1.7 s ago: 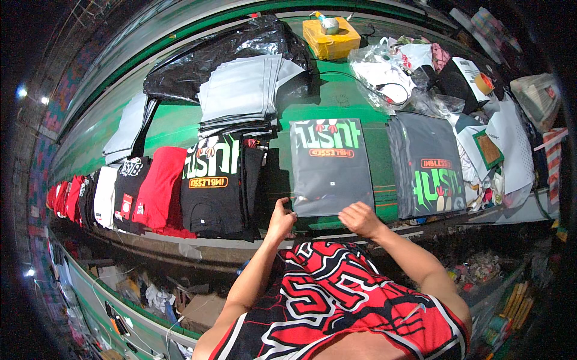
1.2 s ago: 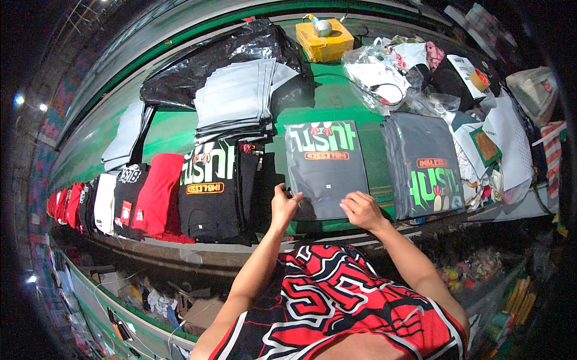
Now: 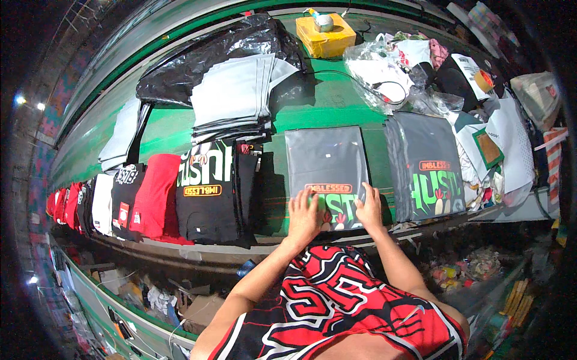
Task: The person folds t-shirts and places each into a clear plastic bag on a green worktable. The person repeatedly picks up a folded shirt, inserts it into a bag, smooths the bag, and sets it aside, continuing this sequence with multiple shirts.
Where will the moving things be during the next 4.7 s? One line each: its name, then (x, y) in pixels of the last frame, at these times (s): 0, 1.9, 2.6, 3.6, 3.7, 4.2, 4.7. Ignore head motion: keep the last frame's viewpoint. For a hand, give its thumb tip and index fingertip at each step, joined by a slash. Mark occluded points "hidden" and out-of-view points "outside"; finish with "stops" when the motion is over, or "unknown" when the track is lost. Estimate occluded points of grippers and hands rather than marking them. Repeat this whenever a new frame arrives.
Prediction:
bagged black HUSTLE t-shirt: (327, 176) (327, 185) (325, 181) (426, 120) (442, 137) (431, 164) (431, 164)
left hand: (321, 212)/(316, 194) (299, 138)/(297, 133) (295, 163)/(281, 154) (438, 165)/(421, 103) (431, 173)/(421, 124) (371, 171)/(366, 156) (239, 141)/(237, 136)
right hand: (358, 201)/(365, 183) (328, 152)/(329, 136) (327, 150)/(329, 133) (463, 189)/(471, 178) (474, 190)/(481, 181) (407, 187)/(411, 175) (321, 206)/(321, 193)

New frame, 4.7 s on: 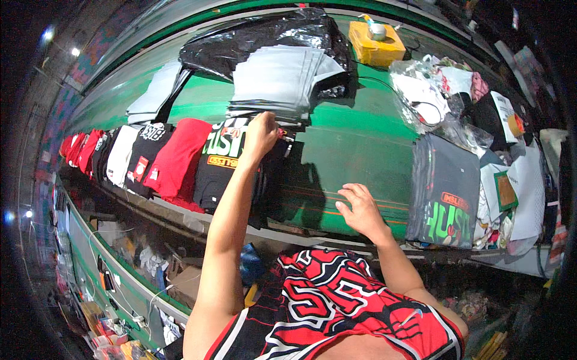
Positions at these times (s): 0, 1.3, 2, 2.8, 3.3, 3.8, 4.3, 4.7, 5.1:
black HUSTLE t-shirt: (223, 165) (223, 165) (226, 168) (223, 171) (301, 161) (359, 172) (355, 173) (352, 161) (358, 166)
frosted clear plastic bag: (270, 79) (348, 148) (352, 162) (358, 125) (358, 125) (358, 125) (358, 125) (358, 125) (350, 164)
left hand: (274, 124)/(274, 119) (354, 212)/(356, 205) (250, 142)/(253, 132) (224, 126)/(224, 121) (324, 99)/(327, 89) (325, 184)/(321, 169) (327, 195)/(331, 185) (345, 195)/(348, 186) (330, 214)/(338, 208)
right hand: (340, 204)/(342, 193) (364, 184)/(370, 170) (349, 179)/(359, 161) (256, 196)/(266, 163) (322, 195)/(323, 177) (376, 203)/(388, 185) (377, 206)/(375, 193) (343, 214)/(357, 194) (358, 202)/(362, 194)

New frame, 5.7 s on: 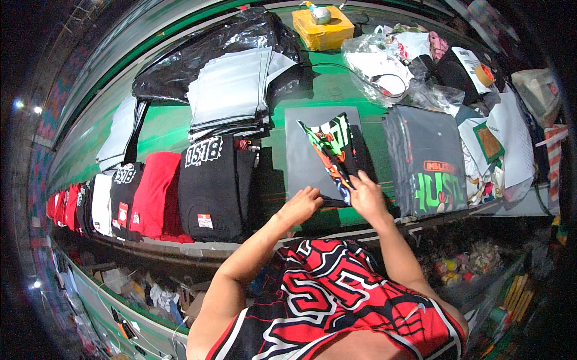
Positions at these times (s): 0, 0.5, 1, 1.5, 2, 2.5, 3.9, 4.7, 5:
black HUSTLE t-shirt: (335, 155) (356, 210) (362, 196) (362, 171) (336, 164) (332, 152) (327, 152) (328, 157) (298, 160)
frosted clear plastic bag: (323, 156) (329, 136) (321, 141) (346, 156) (336, 164) (332, 152) (327, 152) (328, 156) (300, 159)
left hand: (311, 207)/(319, 200) (314, 195)/(321, 169) (313, 191)/(331, 171) (338, 205)/(361, 184) (307, 206)/(310, 190) (300, 185)/(302, 170) (293, 202)/(288, 190) (306, 173)/(306, 155) (254, 157)/(258, 134)
right hand: (351, 190)/(352, 177) (402, 237)/(397, 225) (393, 231)/(387, 215) (372, 202)/(369, 188) (367, 210)/(373, 210) (373, 177)/(375, 166) (341, 201)/(339, 196) (327, 165)/(304, 146) (334, 143)/(325, 133)

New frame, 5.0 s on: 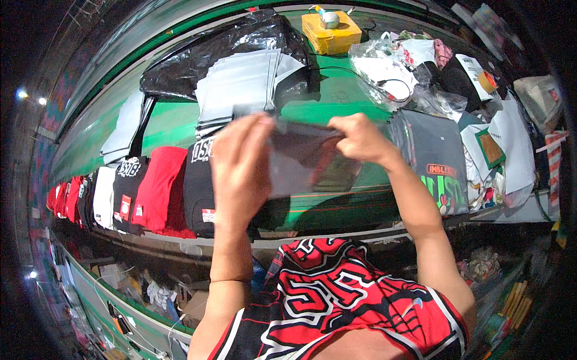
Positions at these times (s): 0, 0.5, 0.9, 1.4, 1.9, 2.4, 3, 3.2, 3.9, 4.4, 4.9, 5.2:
black HUSTLE t-shirt: (307, 157) (330, 161) (330, 171) (329, 170) (331, 173) (331, 175) (329, 175) (329, 176) (328, 173) (332, 168) (423, 125) (449, 149)
frosted clear plastic bag: (307, 157) (330, 161) (330, 171) (329, 170) (331, 173) (331, 175) (329, 175) (329, 176) (328, 173) (332, 168) (423, 125) (449, 149)
left hand: (264, 151)/(271, 128) (295, 200)/(287, 183) (295, 220)/(295, 201) (330, 201)/(325, 180) (331, 201)/(326, 181) (326, 160)/(317, 143) (305, 127)/(304, 123) (301, 127)/(301, 122) (297, 173)/(289, 164) (312, 179)/(309, 159) (425, 137)/(429, 100) (429, 168)/(425, 134)
right hand: (340, 143)/(332, 133) (363, 184)/(378, 160) (370, 213)/(370, 196) (334, 203)/(339, 185) (330, 146)/(335, 130) (330, 142)/(335, 127) (330, 142)/(335, 127) (330, 142)/(335, 127) (329, 142)/(335, 126) (349, 177)/(354, 161) (364, 199)/(366, 193) (368, 204)/(369, 195)

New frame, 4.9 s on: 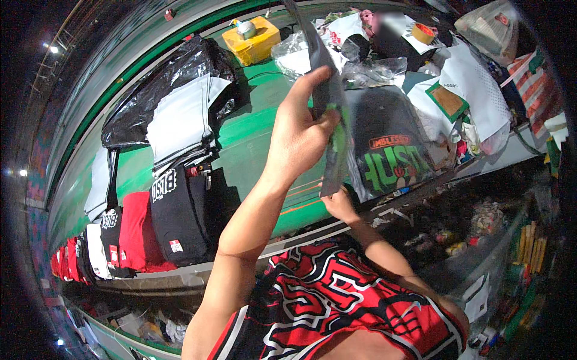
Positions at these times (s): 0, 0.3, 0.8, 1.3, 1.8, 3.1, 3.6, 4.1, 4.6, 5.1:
black HUSTLE t-shirt: (330, 103) (387, 117) (383, 135) stops
frosted clear plastic bag: (330, 103) (387, 117) (383, 135) stops
frosted clear plastic bag: hidden hidden hidden (174, 121) (178, 117) (264, 167) (255, 166) (248, 130) stops
black BLSD t-shirt: (177, 216) (177, 216) (177, 216) (177, 216) (177, 216) (177, 216) (182, 221) (176, 219) (202, 208) (272, 174)
left hand: (329, 117)/(322, 76) (367, 145)/(353, 111) (333, 162)/(324, 146) (196, 149)/(198, 142) (197, 145)/(201, 143) (279, 222)/(279, 214) (175, 172)/(175, 163) (161, 185)/(161, 178) (176, 165)/(177, 157) (254, 178)/(251, 168)
right hand: (321, 193)/(322, 187) (324, 198)/(323, 188) (326, 192)/(325, 185) (296, 197)/(295, 190) (291, 201)/(290, 194) (321, 193)/(319, 180) (274, 202)/(274, 191) (206, 231)/(207, 202) (226, 239)/(220, 216) (311, 193)/(313, 171)

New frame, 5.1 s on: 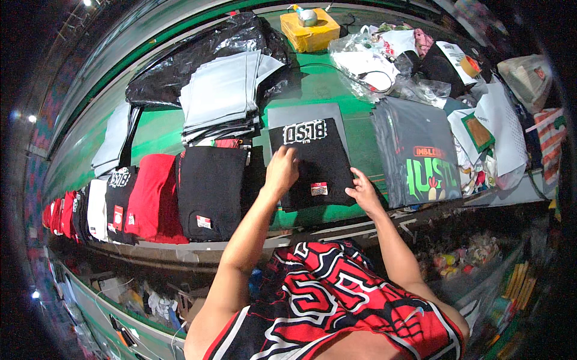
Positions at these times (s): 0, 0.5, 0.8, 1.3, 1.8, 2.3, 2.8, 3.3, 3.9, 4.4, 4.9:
frosted clear plastic bag: (311, 113) (311, 113) (311, 113) (311, 113) (307, 152) (307, 152) (303, 151) (308, 138) (303, 138) (309, 145) (321, 155)
black BLSD t-shirt: (312, 164) (311, 161) (314, 157) (310, 148) (317, 151) (324, 145) (325, 138) (353, 191) (350, 187) (347, 180) (323, 154)
left hand: (294, 163)/(293, 153) (295, 199)/(287, 188) (303, 192)/(299, 186) (311, 187)/(309, 173) (299, 208)/(304, 202) (300, 203)/(304, 196) (296, 198)/(304, 188) (295, 201)/(308, 179) (308, 193)/(317, 176) (321, 201)/(331, 182) (332, 221)/(350, 200)
right hand: (345, 190)/(350, 170) (346, 190)/(340, 177) (332, 196)/(335, 175) (323, 191)/(327, 175) (331, 184)/(333, 172) (347, 176)/(344, 163) (364, 184)/(356, 166) (389, 218)/(383, 204) (375, 218)/(372, 202) (369, 216)/(367, 200) (343, 212)/(346, 211)

